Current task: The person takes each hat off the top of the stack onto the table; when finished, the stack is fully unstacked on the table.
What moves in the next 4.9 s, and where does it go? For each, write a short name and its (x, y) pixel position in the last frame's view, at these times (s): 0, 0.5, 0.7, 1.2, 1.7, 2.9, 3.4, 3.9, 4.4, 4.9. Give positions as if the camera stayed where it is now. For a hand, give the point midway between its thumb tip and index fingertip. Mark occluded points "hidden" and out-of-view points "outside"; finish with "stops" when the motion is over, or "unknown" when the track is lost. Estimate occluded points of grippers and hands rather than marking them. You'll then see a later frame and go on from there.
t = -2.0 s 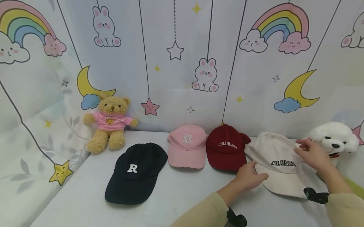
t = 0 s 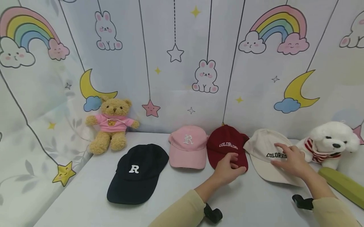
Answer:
left hand: (243, 163) (244, 163) (243, 163) (241, 161) (227, 152) (167, 149) (137, 161) (122, 169) (120, 174) (119, 176)
right hand: (277, 154) (274, 151) (273, 150) (270, 143) (251, 136) (196, 134) (177, 138) (162, 141) (150, 150) (147, 152)

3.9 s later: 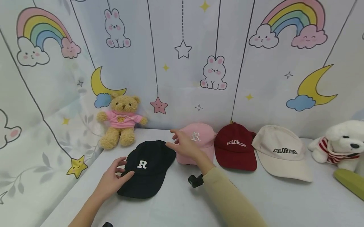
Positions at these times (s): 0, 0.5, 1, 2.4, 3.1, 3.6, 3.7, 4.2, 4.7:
black cap with white R: (146, 169) (145, 169) (144, 168) (144, 165) (154, 148) (156, 143) (156, 144) (157, 143) (159, 143)
left hand: (130, 165) (129, 169) (127, 171) (128, 170) (139, 153) (141, 148) (142, 148) (143, 148) (145, 147)
right hand: (169, 138) (158, 146) (154, 149) (152, 144) (161, 128) (162, 125) (163, 126) (164, 127) (167, 128)

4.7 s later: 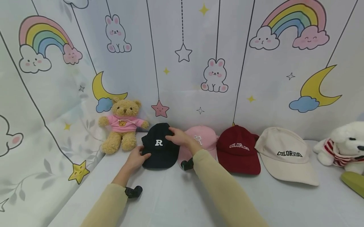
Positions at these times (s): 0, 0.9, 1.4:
left hand: (146, 151) (149, 146) (153, 141)

